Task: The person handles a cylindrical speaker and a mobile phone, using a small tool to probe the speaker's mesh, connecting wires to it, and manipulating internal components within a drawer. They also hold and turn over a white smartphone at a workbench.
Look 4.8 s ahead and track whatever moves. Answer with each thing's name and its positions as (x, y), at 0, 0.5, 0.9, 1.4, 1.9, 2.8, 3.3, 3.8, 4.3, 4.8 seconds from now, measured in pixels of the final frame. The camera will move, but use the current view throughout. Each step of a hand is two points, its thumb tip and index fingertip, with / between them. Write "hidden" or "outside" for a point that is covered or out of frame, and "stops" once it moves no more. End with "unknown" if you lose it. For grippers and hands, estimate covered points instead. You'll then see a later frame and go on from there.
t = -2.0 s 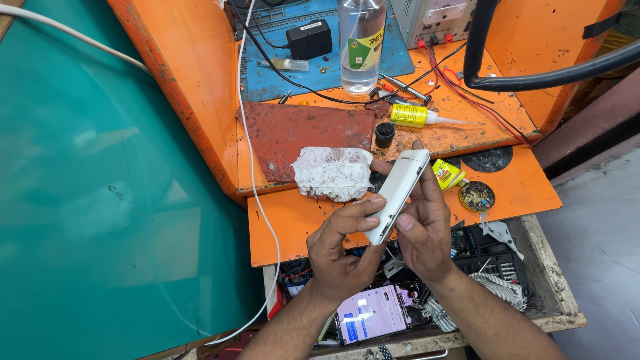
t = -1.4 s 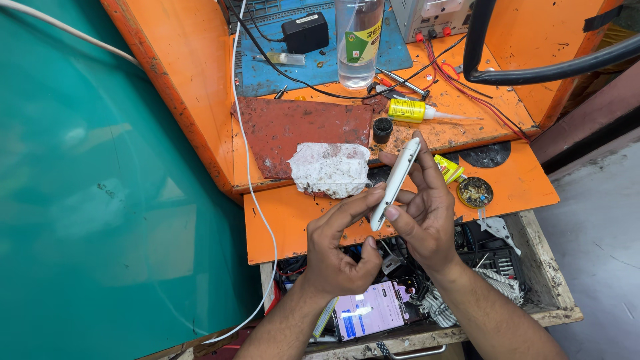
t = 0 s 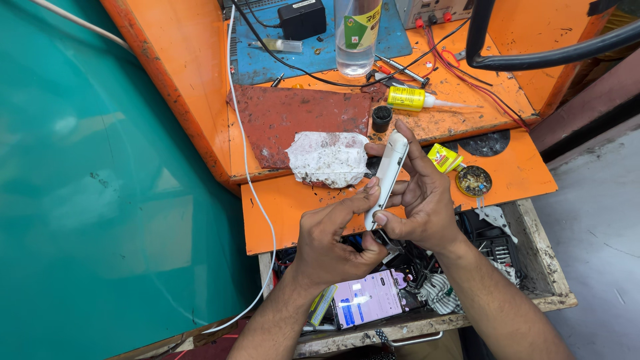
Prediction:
white smartphone: (386, 180) (388, 178) (371, 181) (356, 197) (352, 201) (359, 200) (361, 203) stops
left hand: (374, 227)/(375, 192) (363, 224)/(373, 191) (357, 223)/(363, 174) (343, 211)/(345, 170) (343, 215)/(344, 182) (342, 216)/(346, 186) (343, 222)/(348, 183) (345, 217)/(349, 186) (342, 221)/(348, 190) (322, 208)/(334, 220)
right hand: (379, 215)/(402, 122) (379, 213)/(403, 122) (366, 220)/(386, 132) (357, 233)/(350, 164) (359, 240)/(346, 173) (360, 236)/(349, 175) (367, 244)/(347, 175) (368, 245)/(346, 179) (370, 246)/(348, 185) (364, 241)/(349, 188)

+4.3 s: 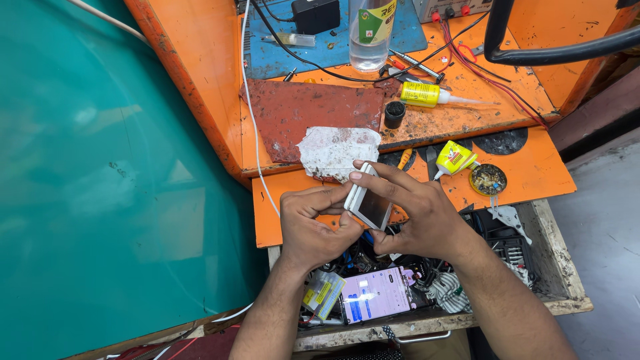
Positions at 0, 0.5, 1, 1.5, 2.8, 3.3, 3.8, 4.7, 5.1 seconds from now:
white smartphone: (369, 198) (366, 199) (371, 204) hidden (360, 217) stops
left hand: (350, 212)/(356, 181) (331, 199)/(342, 211) (318, 212)/(312, 179) outside outside outside outside outside outside
right hand: (376, 238)/(356, 176) (371, 233)/(358, 179) (378, 226)/(352, 190) unknown

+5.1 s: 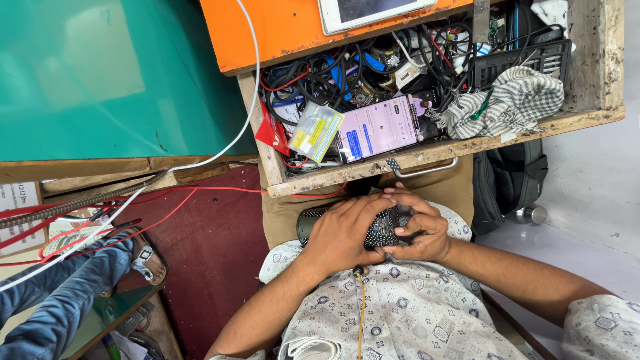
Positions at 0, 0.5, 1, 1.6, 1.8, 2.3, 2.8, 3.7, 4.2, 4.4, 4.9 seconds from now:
left hand: (384, 250)/(388, 200) (384, 251)/(388, 200) (384, 251)/(386, 200) (384, 252)/(387, 199) (384, 252)/(386, 199) (384, 249)/(380, 191) (380, 244)/(373, 188) (358, 209)/(351, 206) (356, 219)/(356, 210) (354, 221)/(355, 211) (359, 246)/(352, 211)
right hand: (387, 249)/(403, 234) (388, 249)/(404, 234) (387, 248)/(404, 234) (386, 247)/(403, 232) (386, 247)/(403, 232) (388, 247)/(404, 233) (382, 241)/(398, 223) (340, 211)/(356, 194) (333, 220)/(350, 204) (330, 217)/(348, 202) (352, 243)/(374, 229)

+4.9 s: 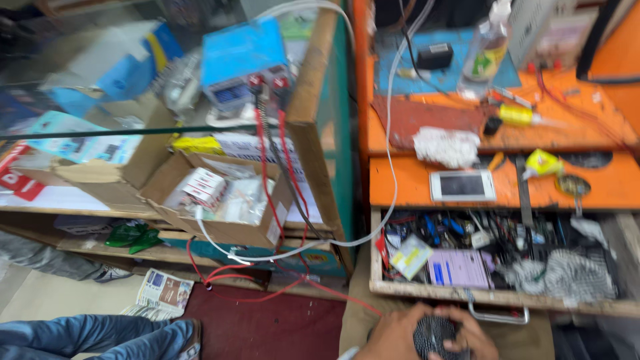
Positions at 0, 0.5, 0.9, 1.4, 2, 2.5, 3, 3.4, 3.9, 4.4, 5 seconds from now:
black cylindrical mesh speaker: (438, 338) (440, 345) (442, 348) (438, 348) (445, 348) (445, 349) (441, 354) stops
left hand: (433, 351)/(429, 318) outside/(437, 322) outside/(439, 323) outside/(438, 322) outside/(446, 325) outside/(447, 328) outside/(448, 330) stops
right hand: (427, 343)/(448, 333) outside/(458, 358) outside outside (464, 357)/(467, 349) outside/(469, 355) stops

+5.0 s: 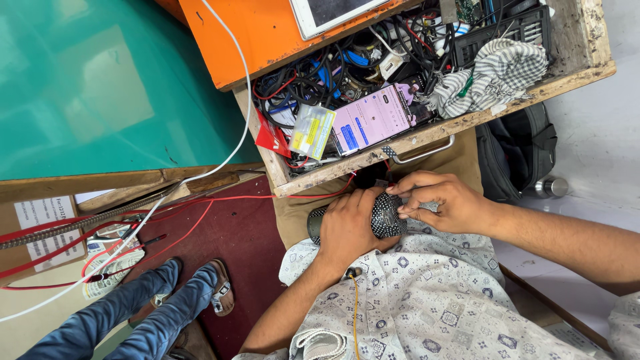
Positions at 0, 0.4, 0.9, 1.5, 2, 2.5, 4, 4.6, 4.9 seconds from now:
black cylindrical mesh speaker: (376, 217) (376, 216) (377, 217) (375, 215) (370, 214) (364, 216) (356, 209) (348, 201) (345, 190)
orange pull-out tray: (270, 35) (270, 35) (270, 35) (270, 35) (270, 35) outside outside stops
orange-handled screwdriver: hidden hidden hidden hidden outside outside outside (508, 57) (490, 96)
left hand: (395, 236)/(379, 189) (397, 236)/(379, 190) (396, 236)/(379, 189) (398, 234)/(385, 193) (395, 233)/(381, 217) (385, 234)/(371, 218) (376, 227)/(364, 210) (371, 217)/(355, 201) (367, 204)/(351, 192)
right hand: (402, 216)/(408, 211) (402, 215)/(408, 211) (402, 216)/(407, 211) (402, 213)/(405, 208) (391, 144)/(383, 128) (423, 4)/(407, 12) outside (511, 88)/(533, 69) (506, 102)/(517, 97)

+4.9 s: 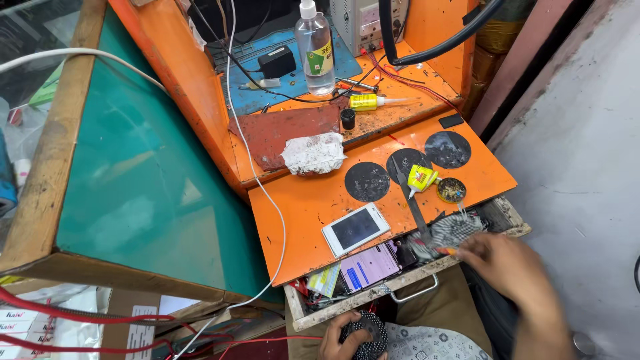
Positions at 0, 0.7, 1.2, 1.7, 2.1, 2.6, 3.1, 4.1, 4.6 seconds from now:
black cylindrical mesh speaker: (362, 335) (372, 357) (371, 347) (371, 345) (369, 345) (369, 346) (371, 347) (375, 347) outside
long metal tweezers: (411, 200) (411, 200) (411, 200) (411, 200) (407, 215) (444, 227) (446, 212) hidden hidden
squat yellow glue bottle: (421, 179) (421, 179) (421, 179) (421, 179) (416, 193) (425, 202) (327, 299) stops
left hand: (383, 348)/(368, 337) outside/(378, 357) outside/(376, 347) outside/(376, 343) outside/(374, 343) outside/(373, 345) outside/(374, 346) outside/(378, 345) outside
right hand: (459, 254)/(467, 250) (476, 237)/(477, 233) (448, 258)/(462, 237) (462, 243)/(474, 223) (424, 252)/(426, 264) (464, 238)/(460, 253) (477, 252)/(474, 268) (460, 229)/(467, 226) (433, 254)/(434, 249)

